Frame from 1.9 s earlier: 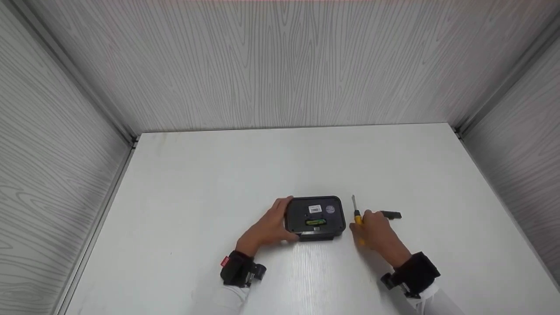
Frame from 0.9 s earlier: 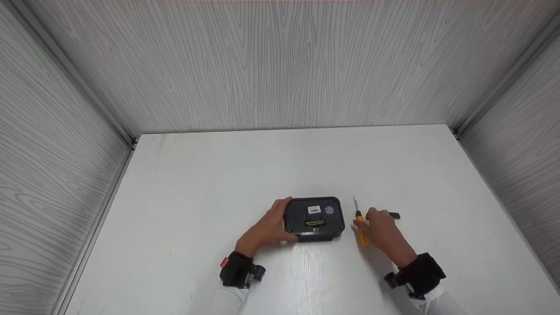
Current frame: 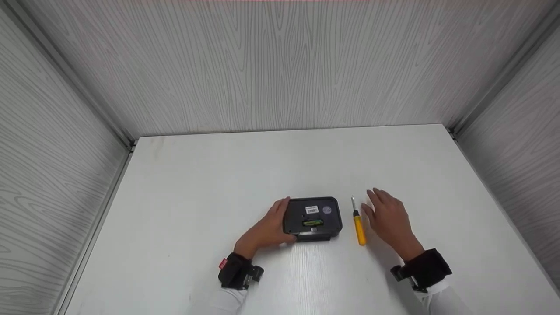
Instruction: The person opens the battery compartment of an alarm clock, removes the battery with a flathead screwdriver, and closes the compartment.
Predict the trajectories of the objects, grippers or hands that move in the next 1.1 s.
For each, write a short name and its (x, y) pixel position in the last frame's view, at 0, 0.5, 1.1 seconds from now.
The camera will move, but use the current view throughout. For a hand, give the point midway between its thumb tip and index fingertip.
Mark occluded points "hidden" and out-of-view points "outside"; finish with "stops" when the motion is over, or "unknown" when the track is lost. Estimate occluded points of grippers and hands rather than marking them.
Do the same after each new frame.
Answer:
left hand: (289, 212) (292, 213) (304, 213)
right hand: (362, 195) (368, 187) (373, 185)

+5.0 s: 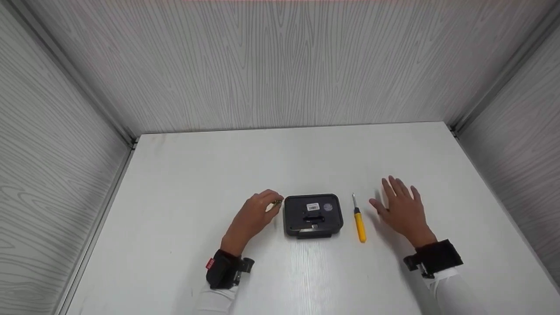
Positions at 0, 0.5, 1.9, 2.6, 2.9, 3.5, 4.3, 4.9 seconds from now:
green AA battery: (275, 203) (257, 204) (244, 216) stops
left hand: (278, 198) (261, 201) (239, 213) (235, 213) (235, 212) (238, 204) (244, 197) unknown
right hand: (373, 186) (374, 186) (376, 187) (378, 189) (379, 189) (383, 189) (385, 194) (384, 201)

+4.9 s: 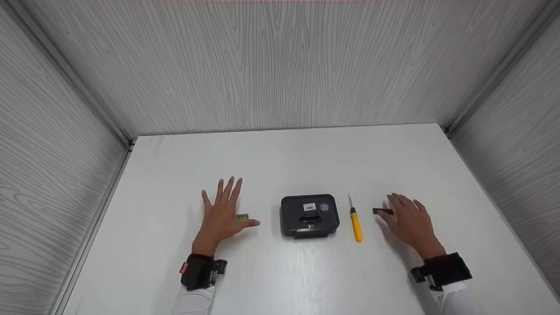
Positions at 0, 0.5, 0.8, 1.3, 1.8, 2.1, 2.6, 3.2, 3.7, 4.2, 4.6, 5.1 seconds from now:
black battery cover: (382, 211) (382, 211) (382, 211) (382, 211) (382, 211) (382, 212) (383, 211) (382, 211) (378, 207) (356, 202) (325, 209) (310, 220)
right hand: (380, 201) (380, 202) (380, 204) (380, 206) (380, 209) (381, 208) (382, 209) (381, 210) (377, 207) (355, 203) (330, 206) (316, 216)

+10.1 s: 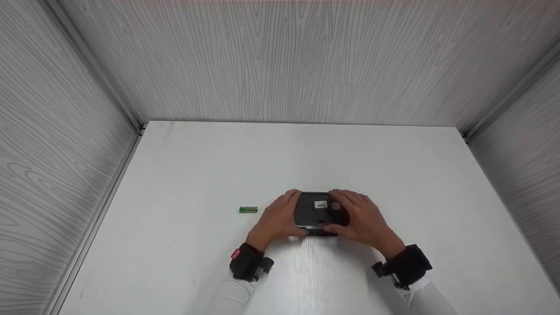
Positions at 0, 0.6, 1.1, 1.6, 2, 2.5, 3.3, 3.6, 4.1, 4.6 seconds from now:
left hand: (301, 207) (301, 206) (301, 206) (301, 207) (302, 204) (309, 203) (322, 203) (321, 202) (319, 201) (316, 199)
right hand: (323, 205) (334, 209) (334, 208) (336, 207) (338, 203) (339, 200) (333, 201) (333, 200) (333, 199) (339, 198)

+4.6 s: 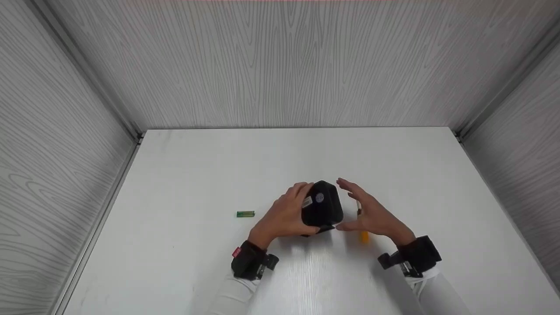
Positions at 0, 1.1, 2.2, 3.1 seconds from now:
right hand: (334, 199) (322, 214) (320, 215) (324, 207)

